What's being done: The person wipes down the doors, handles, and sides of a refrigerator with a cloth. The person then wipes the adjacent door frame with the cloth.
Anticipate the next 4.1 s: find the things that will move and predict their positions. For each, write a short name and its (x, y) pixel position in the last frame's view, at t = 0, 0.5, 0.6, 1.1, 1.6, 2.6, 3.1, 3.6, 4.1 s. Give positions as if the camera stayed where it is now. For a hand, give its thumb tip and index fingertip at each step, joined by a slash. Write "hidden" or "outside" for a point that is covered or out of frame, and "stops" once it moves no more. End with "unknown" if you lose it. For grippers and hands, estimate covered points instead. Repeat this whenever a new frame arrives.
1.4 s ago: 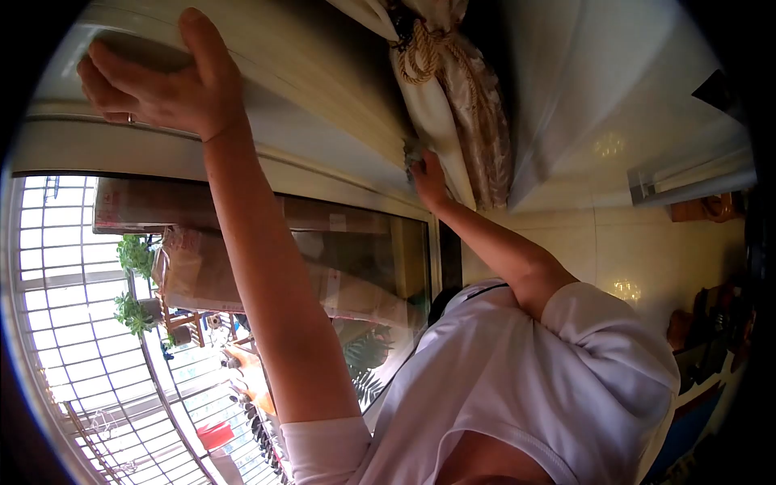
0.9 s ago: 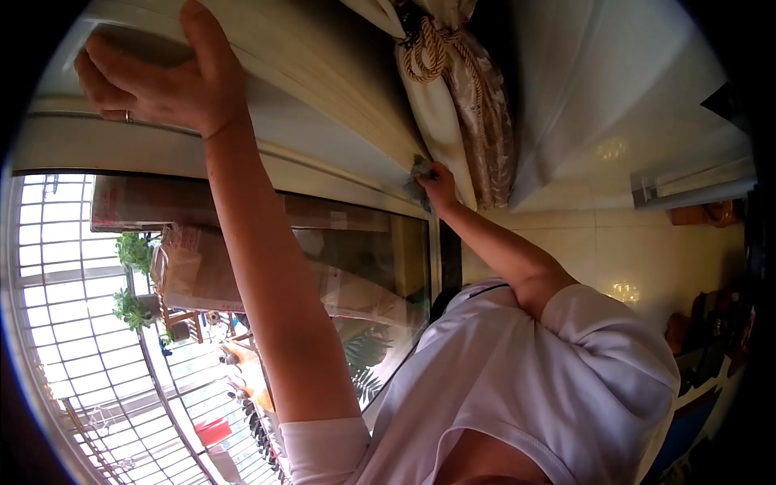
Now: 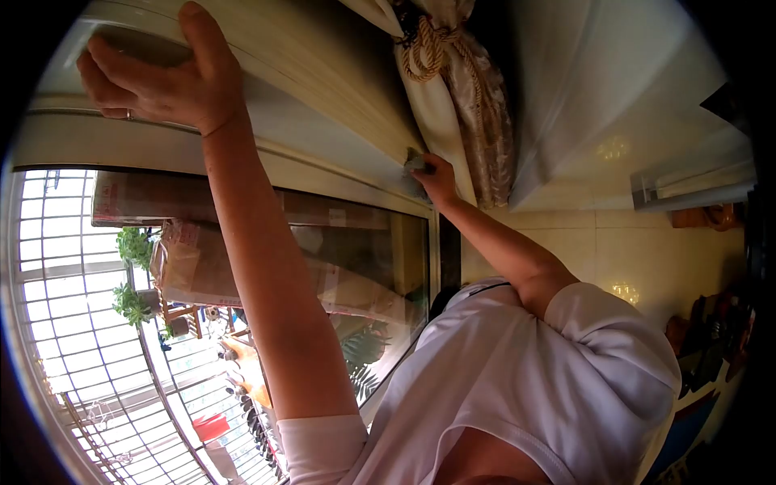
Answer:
gray-green cleaning cloth: (415, 169) (408, 154) (405, 152) (394, 137) (386, 129) (344, 103) (314, 63) (300, 56) (219, 8)
left hand: (207, 6)/(104, 37) (202, 9)/(101, 38) (204, 9)/(102, 37) (203, 7)/(98, 38) (201, 8)/(105, 35) (200, 8)/(102, 36) (198, 8)/(100, 39) (178, 19)/(98, 39) (131, 65)/(102, 40)
right hand: (412, 170)/(419, 163) (403, 158)/(409, 146) (401, 158)/(407, 147) (396, 138)/(400, 126) (380, 132)/(385, 121) (343, 115)/(349, 94) (317, 75)/(321, 57) (307, 78)/(300, 45) (244, 55)/(209, 14)

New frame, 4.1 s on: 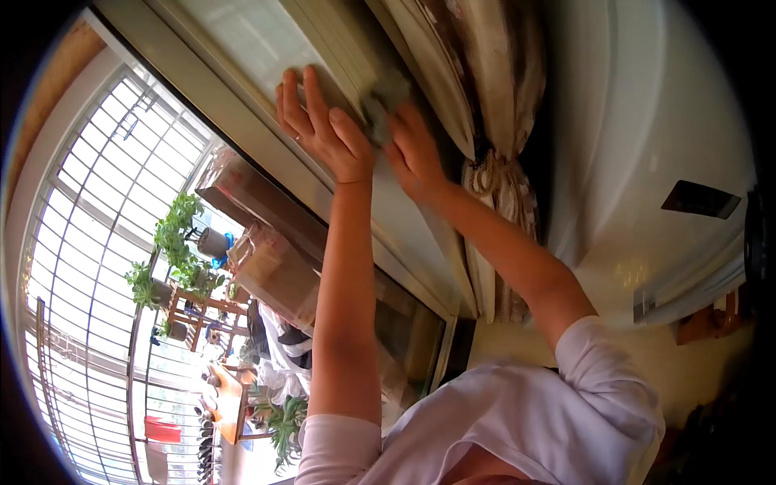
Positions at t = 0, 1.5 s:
gray-green cleaning cloth: (383, 102) outside
left hand: (335, 108)/(313, 70) (375, 109)/(334, 80)
right hand: (385, 141)/(380, 103) outside

